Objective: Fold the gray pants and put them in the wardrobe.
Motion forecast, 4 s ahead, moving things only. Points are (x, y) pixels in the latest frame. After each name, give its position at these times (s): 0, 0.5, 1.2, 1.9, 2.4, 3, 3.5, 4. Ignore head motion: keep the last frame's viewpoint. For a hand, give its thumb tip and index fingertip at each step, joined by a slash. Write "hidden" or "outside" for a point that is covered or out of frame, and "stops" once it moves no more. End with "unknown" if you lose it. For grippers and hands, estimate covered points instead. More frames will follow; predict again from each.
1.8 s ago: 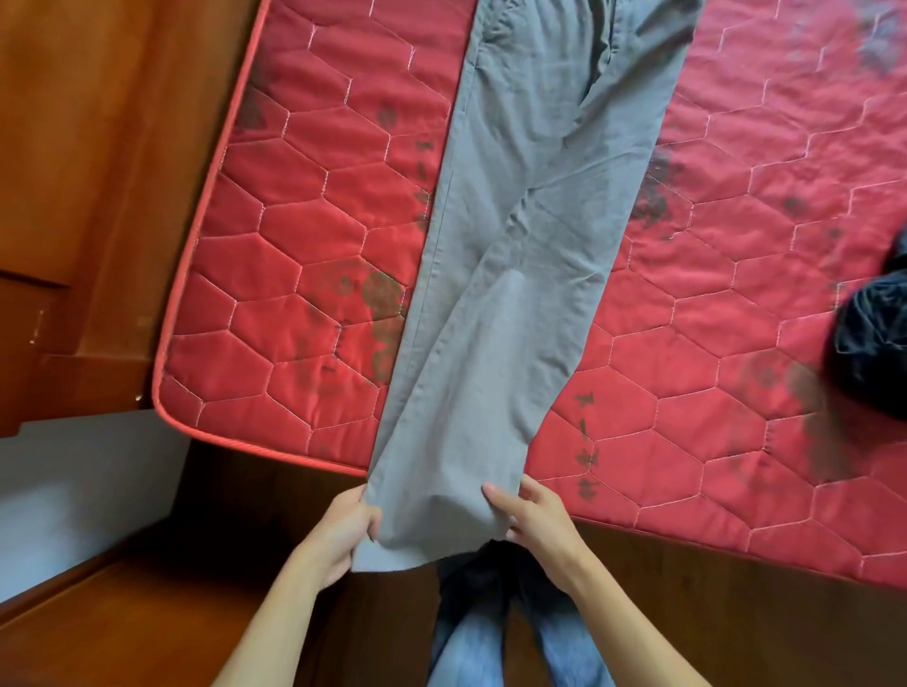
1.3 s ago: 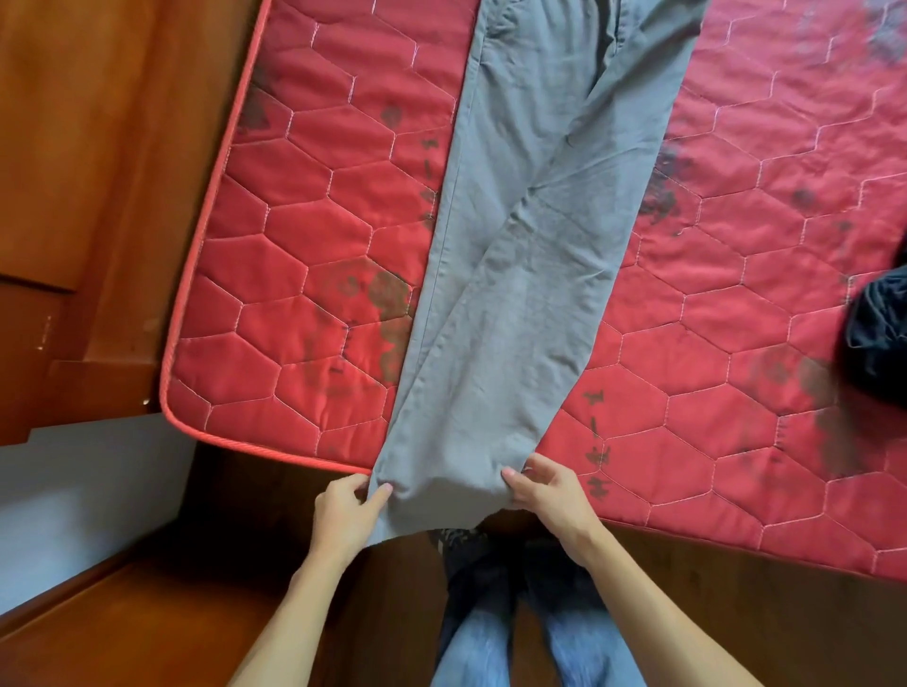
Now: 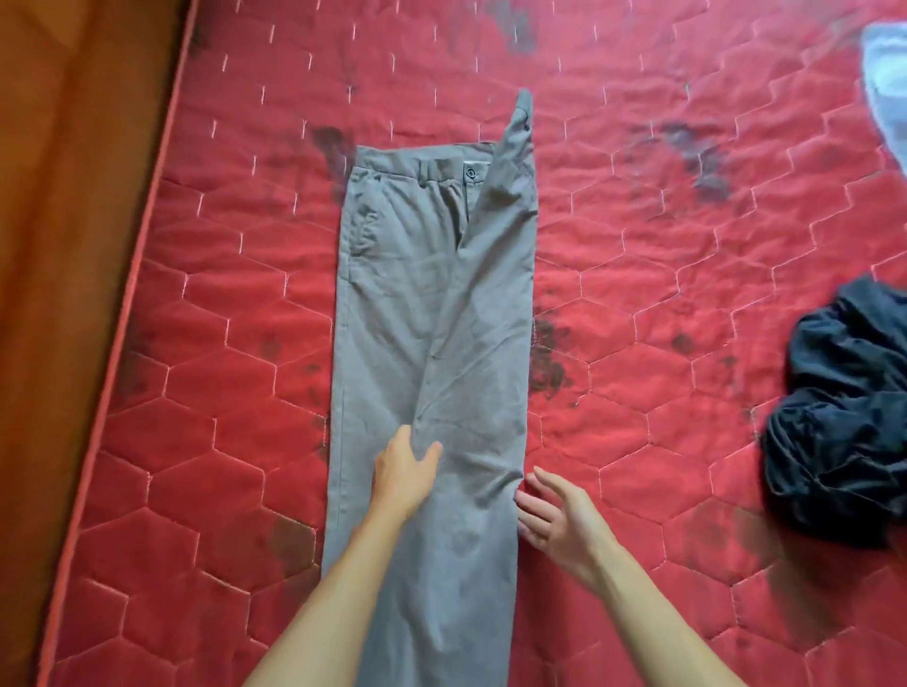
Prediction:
gray pants: (432, 397) (439, 373) (411, 356) (407, 319) (416, 313) (419, 327) (418, 381) (413, 446)
left hand: (437, 444)/(424, 449) (440, 296)/(434, 313) (361, 297)/(368, 298) (374, 214)/(377, 219) (363, 202)/(370, 209) (372, 240)/(365, 249) (407, 470)/(395, 478) (358, 582)/(350, 595)
right hand: (530, 476)/(518, 478) (520, 409)/(472, 433) (475, 337)/(458, 351) (471, 291)/(442, 278) (497, 279)/(469, 274) (468, 329)/(449, 346) (459, 478)/(464, 491) (453, 608)/(450, 604)

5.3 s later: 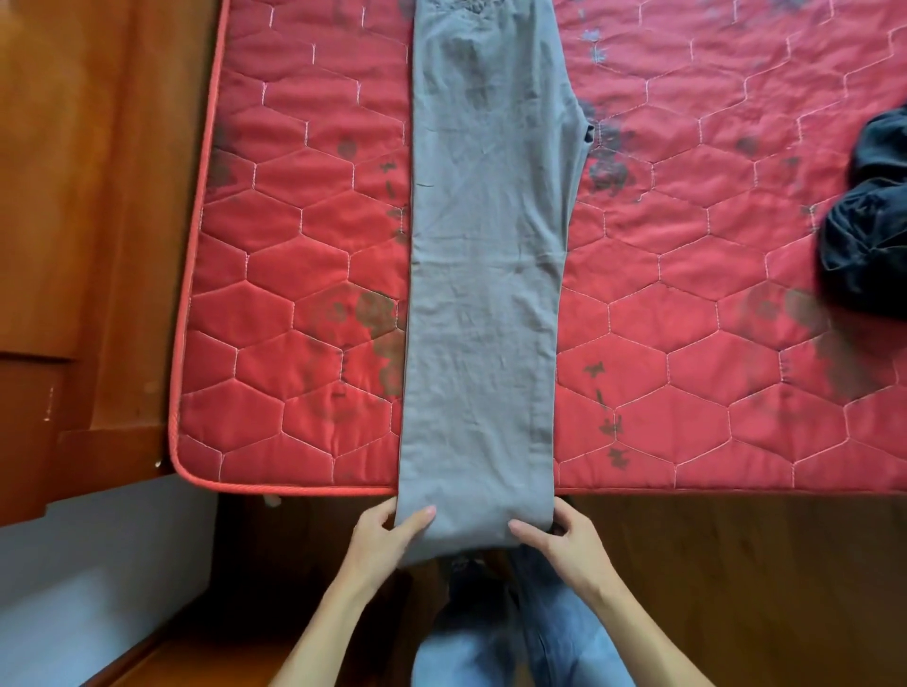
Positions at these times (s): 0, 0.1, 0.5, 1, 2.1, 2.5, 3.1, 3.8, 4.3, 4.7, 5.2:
gray pants: (486, 255) (486, 260) (489, 278) (487, 289) (487, 255) (486, 256) (491, 270) (501, 193) (498, 187) (497, 198) (496, 198)
left hand: (431, 517)/(429, 507) (431, 520)/(434, 506) (439, 543)/(440, 542) (428, 608)/(415, 543) (464, 434)/(466, 389) (421, 432)/(408, 389) (413, 487)/(432, 453) (445, 309)/(440, 305) (471, 311)/(473, 270) (479, 331)/(472, 282) (465, 327)/(452, 289)
right hand: (512, 532)/(519, 504) (517, 534)/(525, 510) (527, 524)/(515, 528) (564, 594)/(549, 533) (479, 438)/(481, 390) (538, 430)/(562, 390) (555, 487)/(556, 428) (590, 337)/(569, 321) (545, 323)/(534, 290) (506, 329)/(512, 281) (549, 308)/(587, 281)

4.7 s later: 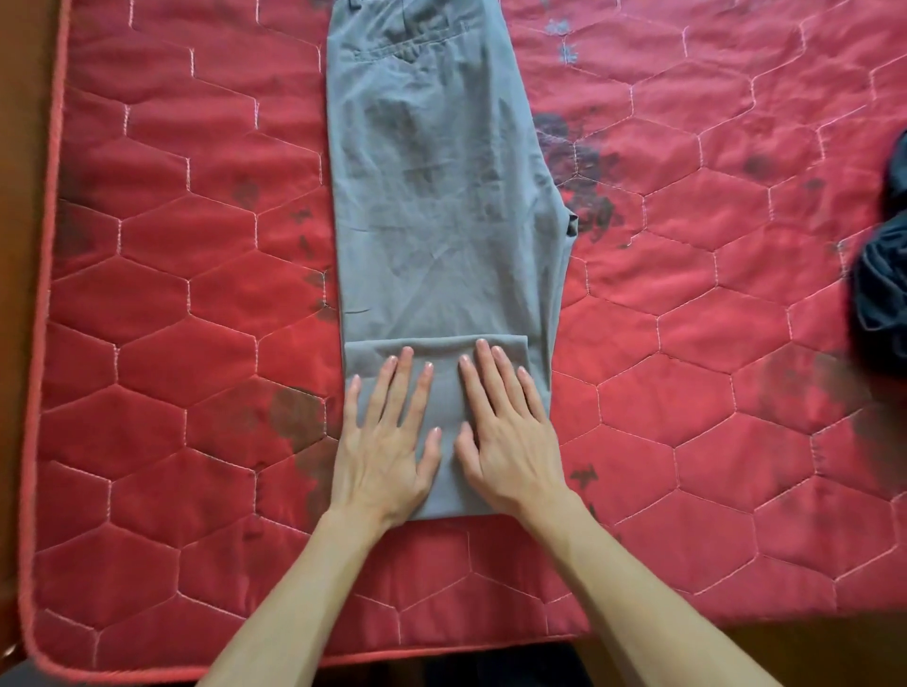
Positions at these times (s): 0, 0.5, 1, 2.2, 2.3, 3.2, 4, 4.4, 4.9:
gray pants: (446, 255) (444, 257) (439, 269) (444, 241) (442, 238) (436, 245) (439, 249) (441, 310) (422, 219)
left hand: (434, 431)/(420, 367) (414, 432)/(395, 379) (363, 484)/(356, 438) (335, 314)/(333, 319) (342, 304)/(332, 310) (422, 352)/(411, 292) (366, 365)/(318, 327) (310, 415)/(351, 377) (320, 249)/(313, 253)
right hand: (468, 426)/(473, 361) (522, 397)/(569, 356) (526, 485)/(566, 437) (557, 267)/(529, 276) (536, 271)/(525, 271) (475, 352)/(483, 298) (515, 379)/(575, 333) (563, 410)/(568, 342) (523, 223)/(522, 193)

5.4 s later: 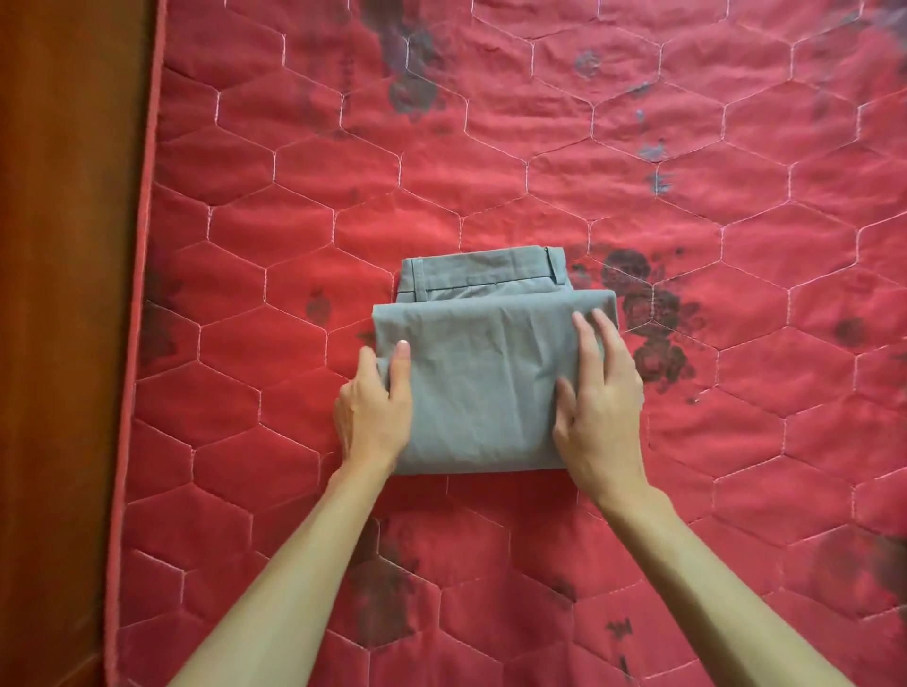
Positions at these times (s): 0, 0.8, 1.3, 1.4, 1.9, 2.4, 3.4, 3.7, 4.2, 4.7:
gray pants: (489, 368) (493, 342) (499, 336) (499, 337) (489, 338) (492, 341) (494, 414) (453, 433) hidden hidden
left hand: (401, 346)/(385, 384) (406, 323)/(389, 353) (469, 345)/(468, 298) (466, 346)/(462, 293) (482, 335)/(447, 272) (428, 328)/(371, 291) (421, 399)/(412, 413) (204, 493)/(299, 425) unknown
right hand: (567, 382)/(588, 316) (580, 293)/(588, 316) (490, 337)/(478, 290) (486, 339)/(480, 291) (520, 305)/(551, 244) (554, 309)/(597, 262) (567, 422)/(560, 413) (747, 501)/(645, 428) unknown

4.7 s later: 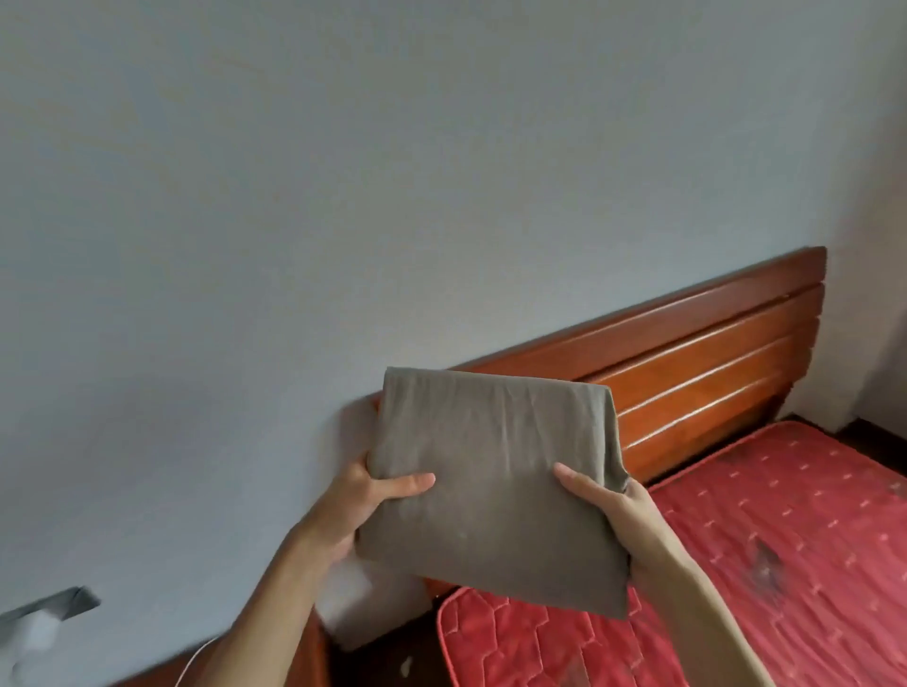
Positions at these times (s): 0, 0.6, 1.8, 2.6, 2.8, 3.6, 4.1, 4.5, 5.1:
gray pants: (497, 484) (0, 652) outside outside outside outside outside hidden hidden
left hand: (437, 487)/(430, 462) outside outside outside outside outside unknown
right hand: (548, 477)/(555, 470) (19, 648)/(41, 613) outside outside outside outside outside unknown

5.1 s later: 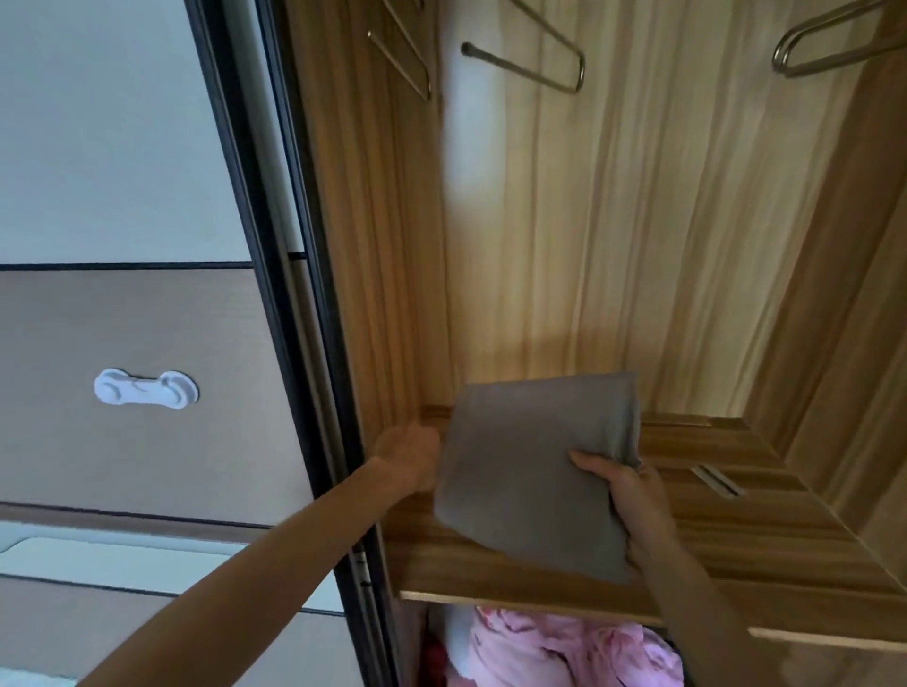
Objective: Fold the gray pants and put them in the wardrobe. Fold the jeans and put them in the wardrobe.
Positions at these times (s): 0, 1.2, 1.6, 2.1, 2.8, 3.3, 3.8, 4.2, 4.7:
gray pants: (539, 467) (467, 524) (465, 518) (465, 518) hidden hidden hidden hidden hidden
left hand: (435, 457)/(423, 477) (420, 554)/(402, 533) (410, 582)/(401, 568) outside unknown
right hand: (568, 459)/(575, 445) (478, 533)/(486, 545) (456, 555)/(449, 556) outside unknown

